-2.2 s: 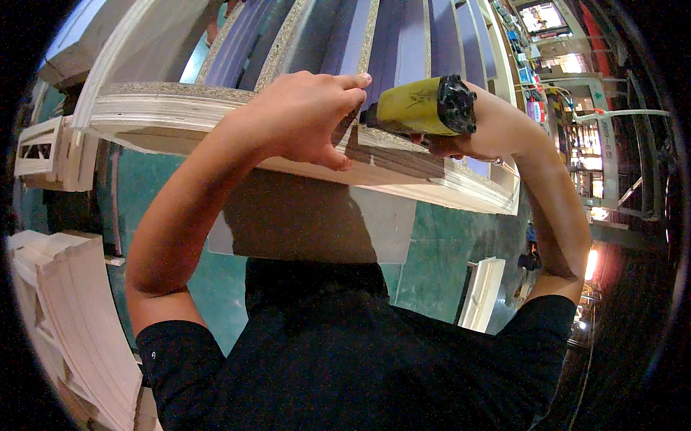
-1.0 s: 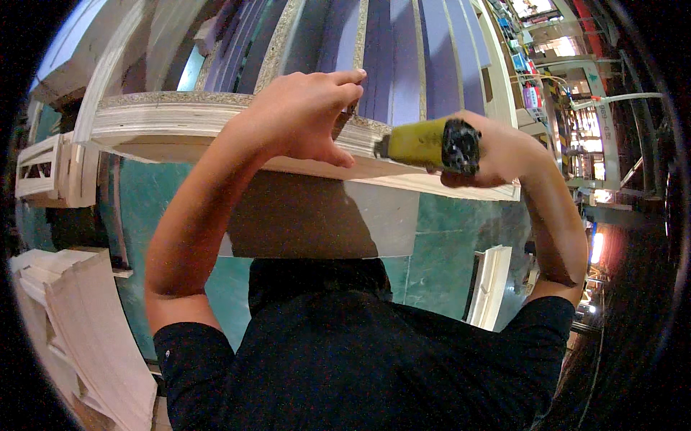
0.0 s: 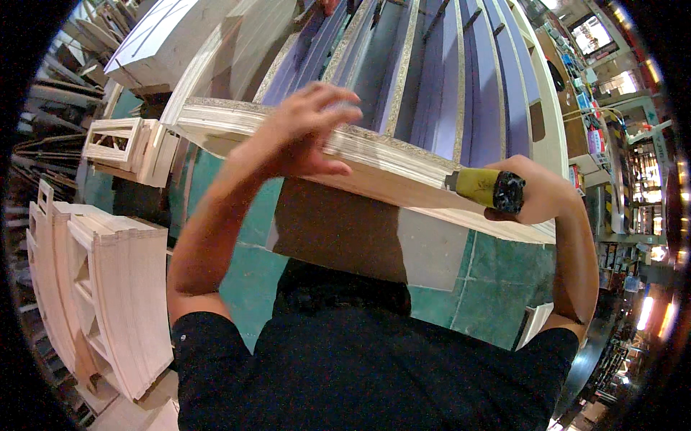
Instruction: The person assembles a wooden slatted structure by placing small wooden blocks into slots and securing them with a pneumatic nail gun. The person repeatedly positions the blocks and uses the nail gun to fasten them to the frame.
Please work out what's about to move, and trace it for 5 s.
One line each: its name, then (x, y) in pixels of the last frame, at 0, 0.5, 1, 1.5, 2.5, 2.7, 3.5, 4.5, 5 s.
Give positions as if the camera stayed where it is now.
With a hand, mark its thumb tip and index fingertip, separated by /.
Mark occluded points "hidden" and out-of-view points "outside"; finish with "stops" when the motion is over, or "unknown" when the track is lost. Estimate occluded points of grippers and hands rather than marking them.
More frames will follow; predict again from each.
yellow and black pneumatic nail gun: (486, 187) (454, 170) (446, 174) (450, 169) (382, 106) (382, 104) (385, 120) (300, 78) (317, 102)
left hand: (344, 168)/(359, 115) (358, 85)/(360, 68) (336, 79)/(339, 75) (351, 86)/(345, 68) (317, 162)/(341, 100) (318, 163)/(343, 99) (292, 154)/(322, 82) (264, 142)/(290, 84) (263, 147)/(286, 84)
right hand: (494, 218)/(480, 188) (462, 202)/(459, 179) (460, 207)/(458, 185) (464, 205)/(464, 180) (390, 139)/(383, 99) (388, 139)/(383, 99) (382, 161)/(387, 119) (299, 113)/(297, 90) (317, 147)/(320, 117)

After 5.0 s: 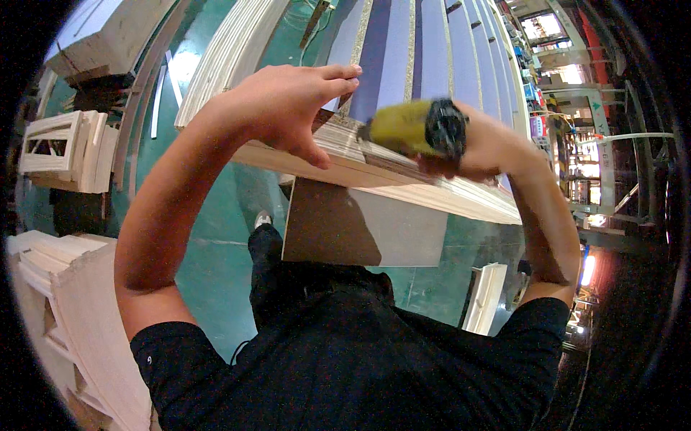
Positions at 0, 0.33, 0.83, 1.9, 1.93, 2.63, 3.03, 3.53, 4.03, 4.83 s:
yellow and black pneumatic nail gun: (417, 127) (408, 273) (389, 302) (441, 287) (441, 287) (462, 256) (472, 212) (480, 121) (498, 33) (493, 14)
left hand: (319, 159)/(350, 85) (354, 104)/(337, 67) (289, 65)/(302, 21) (521, 283)/(516, 281) (518, 281)/(512, 280) (484, 222)/(483, 219) (494, 164)/(490, 159) (496, 104)/(491, 99) (509, 55)/(506, 45) (474, 43)/(468, 37)
right hand: (425, 178)/(411, 141) (428, 283)/(415, 266) (389, 311)/(389, 304) (437, 289)/(435, 291) (437, 289)/(435, 291) (458, 259)/(458, 262) (470, 211)/(468, 216) (482, 125)/(480, 125) (501, 40)/(499, 38) (500, 18)/(489, 11)

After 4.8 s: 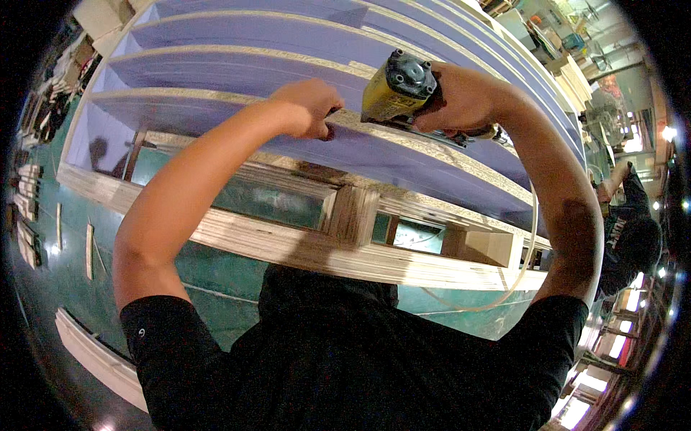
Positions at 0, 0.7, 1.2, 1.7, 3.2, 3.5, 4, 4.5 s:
yellow and black pneumatic nail gun: (397, 91) (376, 85) (386, 91) (399, 51) (392, 12) (393, 12) (403, 11) outside
left hand: (322, 134)/(326, 116) (329, 136)/(333, 118) (328, 135)/(331, 116) (347, 86)/(344, 58) (359, 55)/(362, 38) (360, 54)/(360, 38) (361, 55)/(354, 39) (364, 23)/(364, 8)
right hand: (420, 128)/(410, 98) (391, 124)/(382, 104) (402, 129)/(390, 105) (410, 82)/(409, 69) (410, 38)/(405, 28) (409, 38)/(405, 30) (419, 36)/(416, 32) (409, 13)/(410, 10)

